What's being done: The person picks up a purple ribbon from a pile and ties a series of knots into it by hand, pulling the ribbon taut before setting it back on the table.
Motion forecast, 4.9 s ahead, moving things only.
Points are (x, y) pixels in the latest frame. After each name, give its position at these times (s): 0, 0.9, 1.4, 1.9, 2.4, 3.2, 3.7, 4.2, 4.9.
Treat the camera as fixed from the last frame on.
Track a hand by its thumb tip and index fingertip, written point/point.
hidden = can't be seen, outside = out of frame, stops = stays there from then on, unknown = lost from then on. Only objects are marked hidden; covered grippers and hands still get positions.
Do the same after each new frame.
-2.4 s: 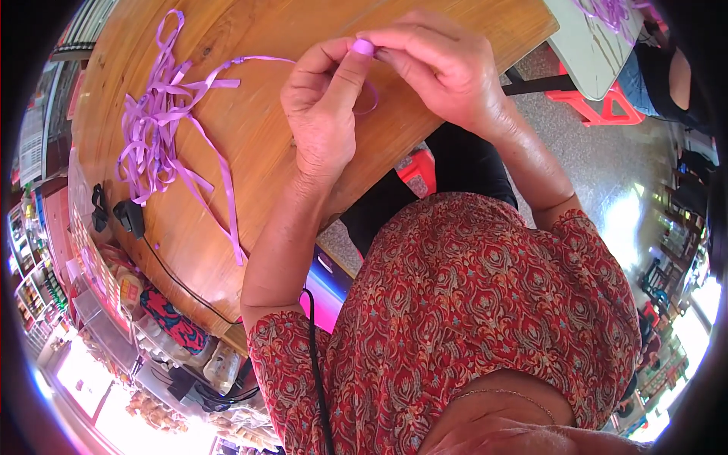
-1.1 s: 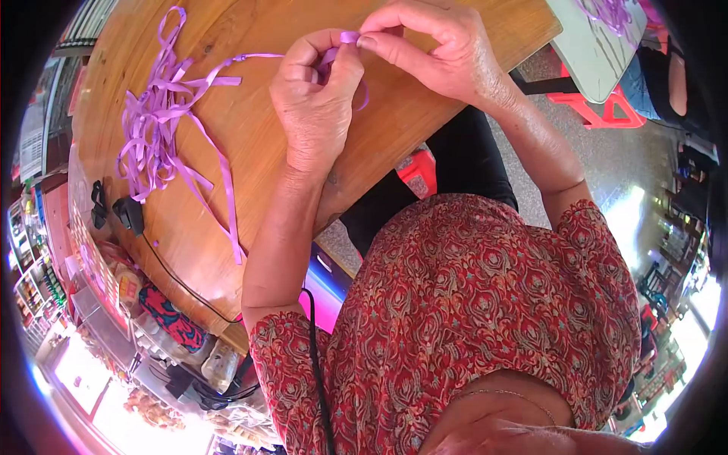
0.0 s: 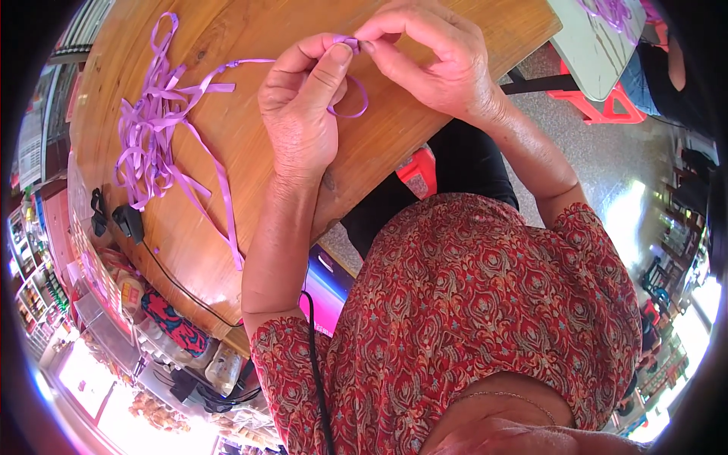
purple ribbon: (345, 43) (370, 45) (367, 55) (368, 55) (364, 64) (281, 64) (350, 55) (371, 5) (335, 13)
left hand: (339, 52)/(342, 38) (360, 61)/(358, 47) (356, 63)/(355, 52) (357, 63)/(356, 55) (371, 68)/(369, 57) (207, 81)/(238, 50) (193, 47)/(172, 48) (362, 23)/(353, 23) (356, 26)/(372, 18)
right hand: (377, 37)/(372, 33) (403, 33)/(395, 30) (396, 66)/(375, 20) (420, 49)/(417, 35) (405, 49)/(395, 21) (391, 108)/(373, 92) (468, 28)/(452, 15) outside (387, 15)/outside

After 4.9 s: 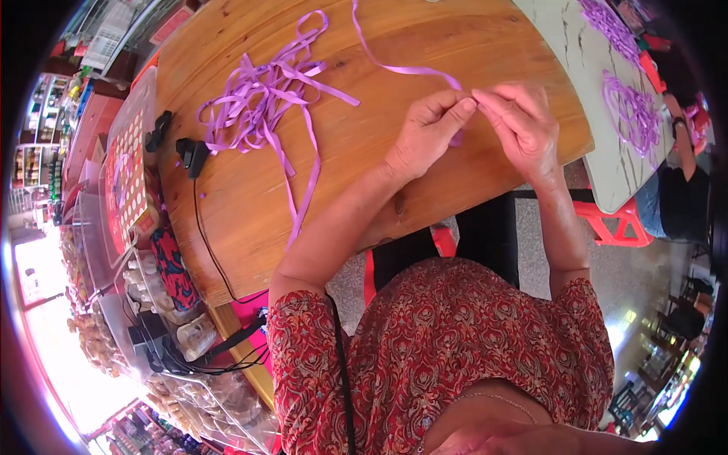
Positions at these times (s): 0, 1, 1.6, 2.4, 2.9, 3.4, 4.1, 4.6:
purple ribbon: (458, 89) (467, 94) (470, 100) (466, 86) (458, 88) (462, 97) (448, 129) (457, 91)
left hand: (468, 105)/(477, 103) (466, 98)/(470, 100) (462, 109)/(465, 104) (457, 101)/(460, 89) (457, 102)/(458, 91) (457, 103)/(461, 98) (454, 99)/(457, 97) (452, 94)/(454, 91)
right hand: (490, 106)/(483, 90) (500, 100)/(496, 84) (492, 112)/(487, 99) (478, 98)/(469, 80) (473, 104)/(469, 86) (475, 105)/(473, 96) (481, 98)/(467, 89) (475, 97)/(479, 87)

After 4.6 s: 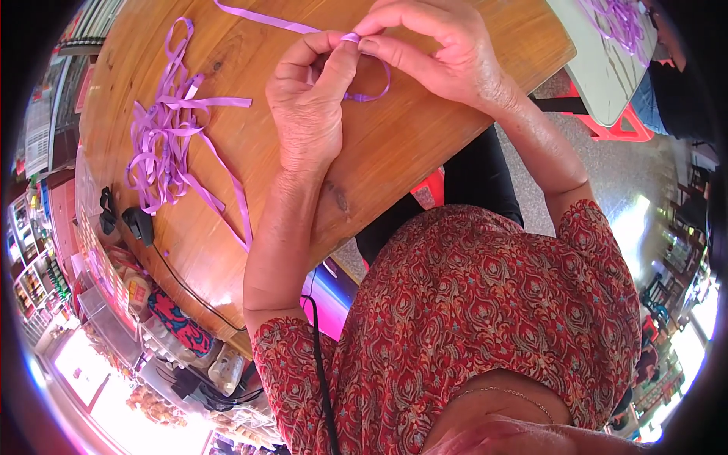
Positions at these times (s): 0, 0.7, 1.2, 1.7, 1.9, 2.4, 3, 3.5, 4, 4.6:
purple ribbon: (350, 40) (355, 39) (344, 41) (345, 39) (346, 40) (355, 45) (348, 38) (346, 41) (353, 45) (368, 58)
left hand: (348, 44)/(351, 38) (346, 49)/(347, 36) (333, 51)/(340, 36) (329, 42)/(338, 32) (328, 43)/(340, 36) (336, 46)/(351, 38) (327, 45)/(344, 36) (331, 49)/(345, 38) (341, 47)/(349, 38) (351, 53)/(353, 38)
right hand: (377, 39)/(375, 24) (373, 32)/(366, 35) (364, 43)/(353, 40) (374, 35)/(365, 25) (372, 37)/(366, 29) (375, 39)/(374, 34) (385, 27)/(384, 13) (376, 37)/(371, 29) (381, 34)/(380, 29) (387, 23)/(378, 22)

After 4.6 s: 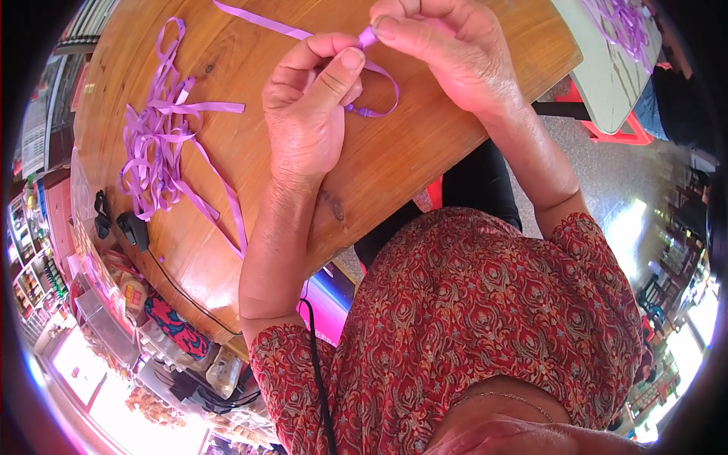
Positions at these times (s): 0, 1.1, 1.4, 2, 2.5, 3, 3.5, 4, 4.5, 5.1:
purple ribbon: (366, 63) (353, 57) (371, 56) (370, 44) (365, 70) (377, 64) (428, 93) (543, 114) (557, 155) (497, 135)
left hand: (349, 57)/(351, 41) (338, 56)/(335, 50) (361, 58)/(355, 56) (356, 61)/(349, 49) (338, 47)/(326, 14) (356, 59)/(363, 32) (370, 109)/(373, 101) (279, 174)/(280, 171) (237, 232)/(233, 234) (219, 241)/(211, 216)
right hand: (388, 25)/(378, 24) (384, 45)/(375, 30) (414, 35)/(417, 31) outside (373, 94)/(352, 44) (382, 84)/(382, 59) (503, 85)/(507, 75) (656, 124)/(653, 112) (657, 144)/(656, 136) (647, 136)/(645, 123)

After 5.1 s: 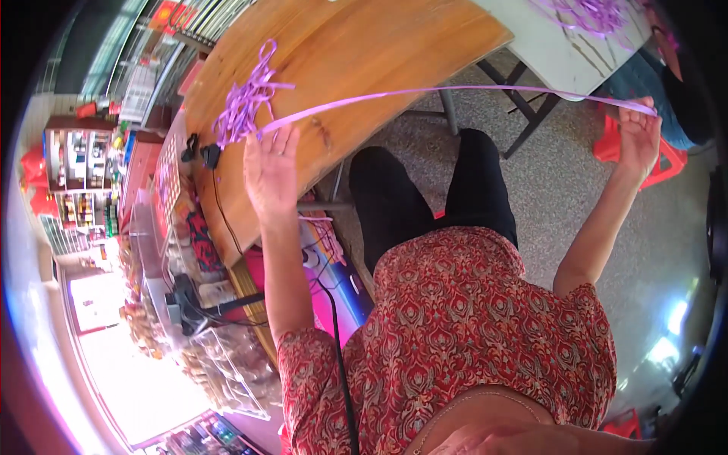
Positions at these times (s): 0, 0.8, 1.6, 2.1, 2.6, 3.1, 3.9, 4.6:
purple ribbon: (438, 89) (420, 185) (407, 198) (405, 195) (402, 198) (400, 196) (402, 196) (413, 187)
left hand: (255, 140)/(258, 126) (346, 147)/(351, 139) (373, 177)/(388, 173) (384, 180)/(395, 179) (386, 181)/(395, 182) (386, 179)/(397, 181) (381, 177)/(396, 177) (406, 180)/(406, 184)
right hand: (657, 120)/(652, 107) (493, 133)/(481, 114) (422, 177)/(416, 156) (420, 182)/(414, 167) (414, 185)/(407, 174) (413, 182)/(406, 172) (413, 177)/(406, 166) (418, 186)/(414, 168)

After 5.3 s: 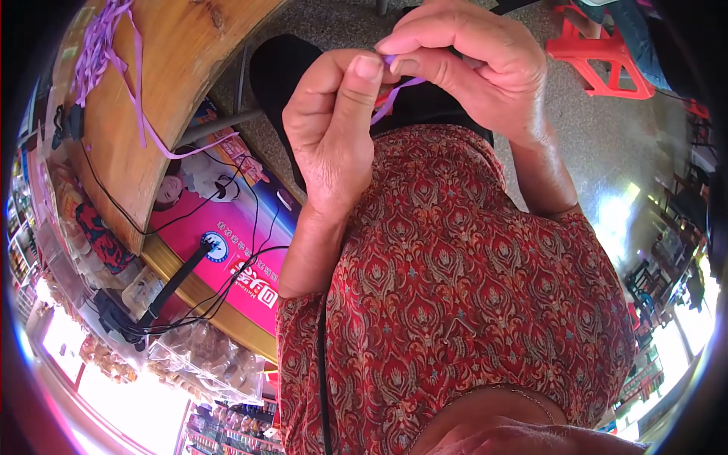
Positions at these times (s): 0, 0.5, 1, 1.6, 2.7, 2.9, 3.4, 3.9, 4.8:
purple ribbon: (398, 89) (384, 56) (385, 57) (390, 83) (403, 76) (402, 83) (418, 69) (428, 85) (643, 38)
left hand: (367, 59)/(389, 66) (378, 63)/(381, 57) (371, 69)/(369, 62) (392, 99)/(390, 91) (397, 80)/(398, 73) (372, 58)/(396, 60) (373, 76)/(383, 63) (403, 93)/(405, 92) outside
right hand: (414, 62)/(402, 42) (411, 58)/(391, 28) (394, 61)/(379, 35) (410, 97)/(408, 75) (416, 82)/(410, 56) (403, 52)/(395, 39) (449, 50)/(433, 21) (438, 106)/(438, 76) unknown

